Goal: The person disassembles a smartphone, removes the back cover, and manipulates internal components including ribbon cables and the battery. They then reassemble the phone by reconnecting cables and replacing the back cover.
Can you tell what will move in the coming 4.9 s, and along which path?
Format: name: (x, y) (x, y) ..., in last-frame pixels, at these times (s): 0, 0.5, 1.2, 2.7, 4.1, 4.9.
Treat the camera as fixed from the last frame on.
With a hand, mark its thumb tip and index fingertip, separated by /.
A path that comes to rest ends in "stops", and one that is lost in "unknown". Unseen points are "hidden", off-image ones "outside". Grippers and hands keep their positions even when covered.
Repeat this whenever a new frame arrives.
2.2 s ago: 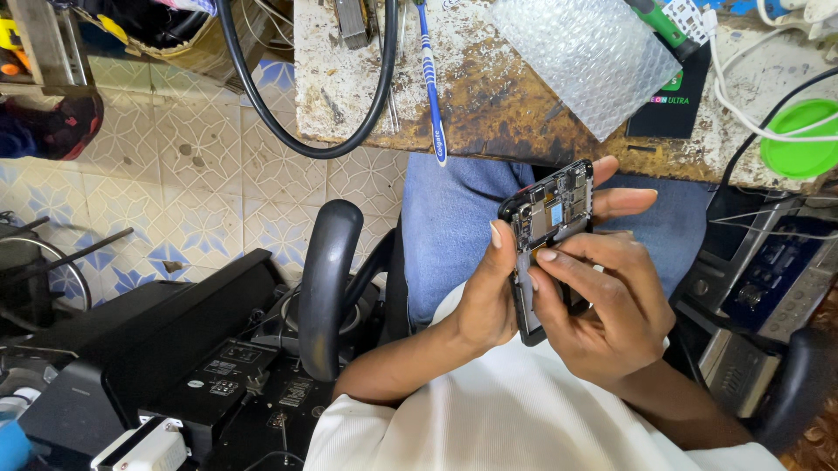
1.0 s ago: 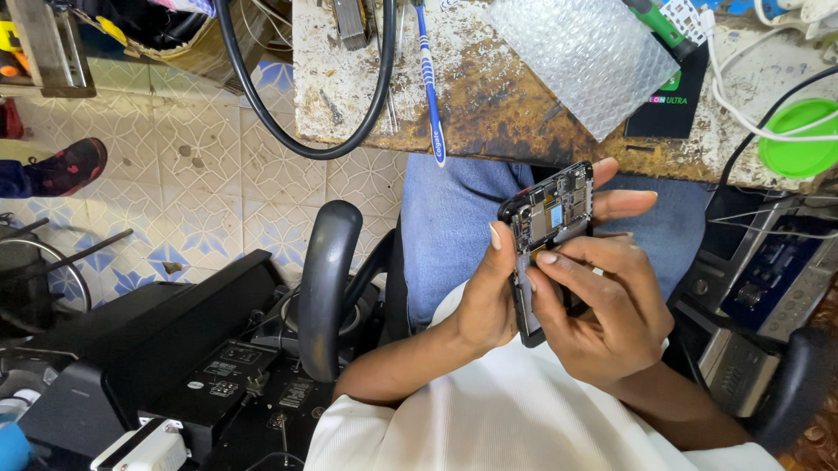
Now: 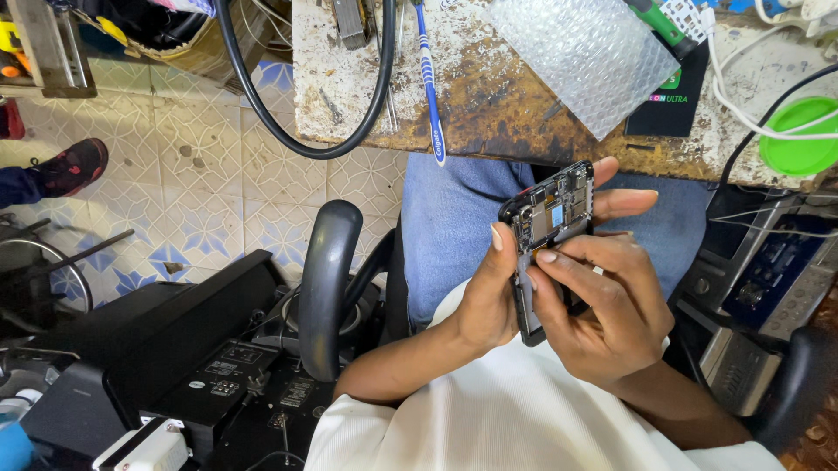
opened black smartphone: (550, 250) (550, 249) (552, 282) (577, 216) (530, 194) (528, 197)
left hand: (504, 238)/(612, 177) (506, 234)/(609, 176) (497, 216)/(600, 230) (580, 275)/(604, 259) (518, 272)/(555, 244) (518, 278)/(560, 252)
right hand: (537, 270)/(551, 266) (537, 265)/(549, 262) (575, 287)/(576, 265) (678, 138)/(701, 75) (569, 266)/(579, 251) (572, 273)/(578, 262)

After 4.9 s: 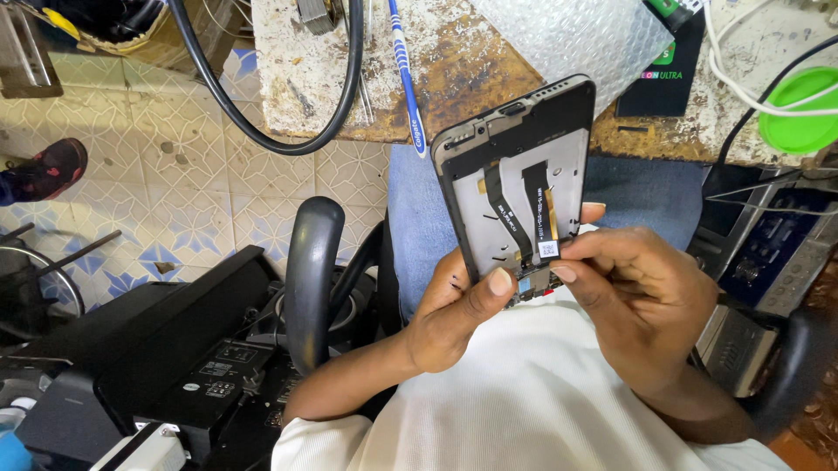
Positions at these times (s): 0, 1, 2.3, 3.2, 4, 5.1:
opened black smartphone: (516, 192) (522, 196) (517, 196) (501, 201) (495, 193) (501, 190)
left hand: (508, 282)/(552, 249) (508, 284)/(553, 255) (504, 283)/(548, 251) (527, 270)/(564, 230) (526, 262)/(562, 212) (520, 259)/(553, 219)
right hand: (566, 270)/(572, 257) (563, 275)/(572, 264) (559, 276)/(570, 261) (549, 283)/(548, 270) (547, 266)/(549, 255) (547, 257)/(551, 257)

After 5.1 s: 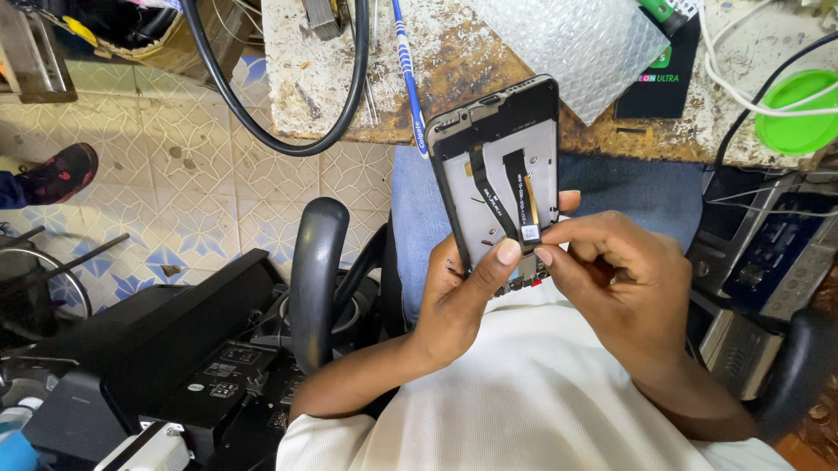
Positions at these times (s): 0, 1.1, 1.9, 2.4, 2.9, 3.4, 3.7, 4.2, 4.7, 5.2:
left hand: (519, 253)/(551, 216) (529, 250)/(557, 208) (534, 248)/(567, 210) (539, 252)/(569, 212) (538, 256)/(571, 217) (538, 256)/(568, 215) (536, 255)/(570, 216) (536, 257)/(565, 217) (527, 250)/(560, 213) (537, 252)/(558, 225)
right hand: (546, 253)/(550, 254) (556, 263)/(550, 257) (601, 307)/(585, 301) (591, 350)/(585, 333) (591, 354)/(581, 336) (591, 358)/(581, 340) (563, 359)/(564, 337) (548, 342)/(557, 332) (572, 335)/(565, 314) (560, 259)/(578, 208)

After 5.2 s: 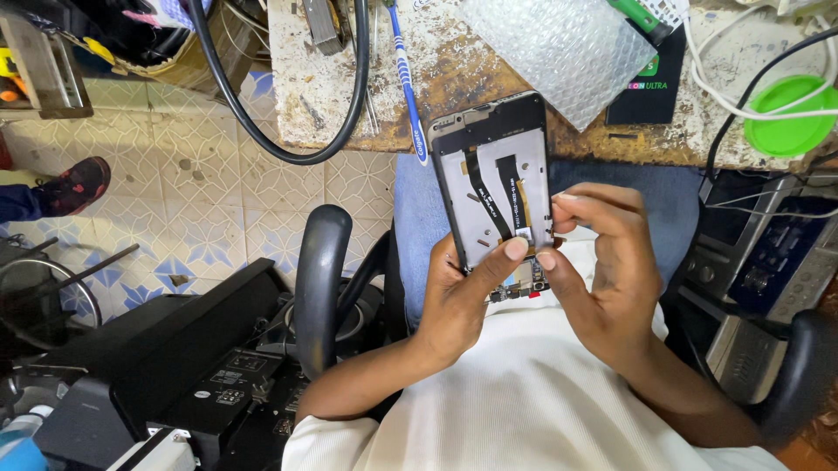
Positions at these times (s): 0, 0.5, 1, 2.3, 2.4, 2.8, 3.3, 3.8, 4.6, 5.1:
opened black smartphone: (498, 198) (498, 198) (500, 198) (517, 206) (513, 206) (500, 202) (514, 205) (512, 208) (527, 223) (519, 224)
left hand: (527, 251)/(548, 225) (524, 255)/(538, 228) (523, 251)/(539, 234) (529, 239)/(546, 250) (529, 240)/(545, 248) (502, 239)/(542, 218) (507, 244)/(519, 267) (513, 229)/(537, 253) (510, 241)/(538, 279) (489, 236)/(526, 286)
right hand: (550, 258)/(566, 208) (539, 269)/(572, 210) (541, 258)/(567, 214) (551, 251)/(577, 172) (579, 244)/(594, 225) (555, 254)/(528, 261) (559, 248)/(540, 254) (552, 249)/(531, 250) (557, 254)/(549, 205) (549, 301)/(529, 237)

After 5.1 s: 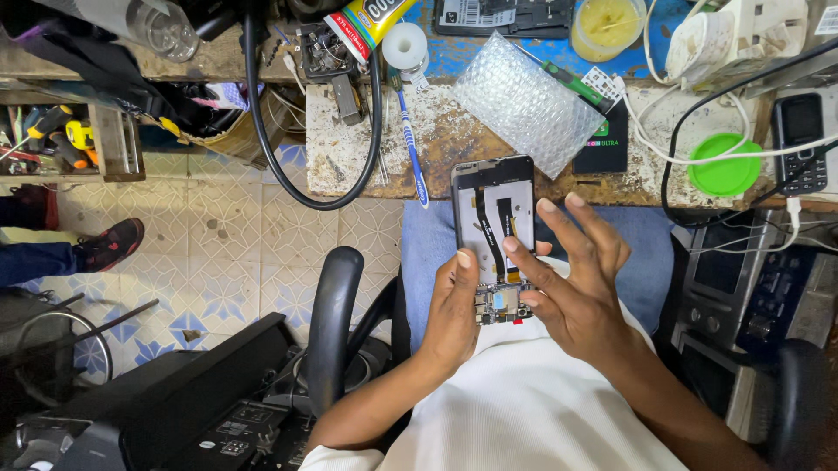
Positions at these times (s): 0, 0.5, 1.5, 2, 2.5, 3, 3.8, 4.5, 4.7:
opened black smartphone: (496, 241) (478, 235) (498, 231) (498, 242) (497, 237) stops
left hand: (473, 250)/(506, 292) (457, 229)/(502, 274) (472, 240)/(514, 247) (477, 251)/(509, 262) (482, 245)/(511, 253) (480, 245)/(512, 248) (485, 239)/(516, 241) (477, 239)/(510, 239) (478, 241)/(513, 235)
right hand: (526, 305)/(507, 254) (521, 306)/(498, 271) (533, 282)/(519, 270) (525, 266)/(528, 266) (520, 264)/(518, 264) (525, 257)/(525, 257) (525, 256)/(525, 260) (520, 250)/(520, 254) (522, 254)/(522, 262)

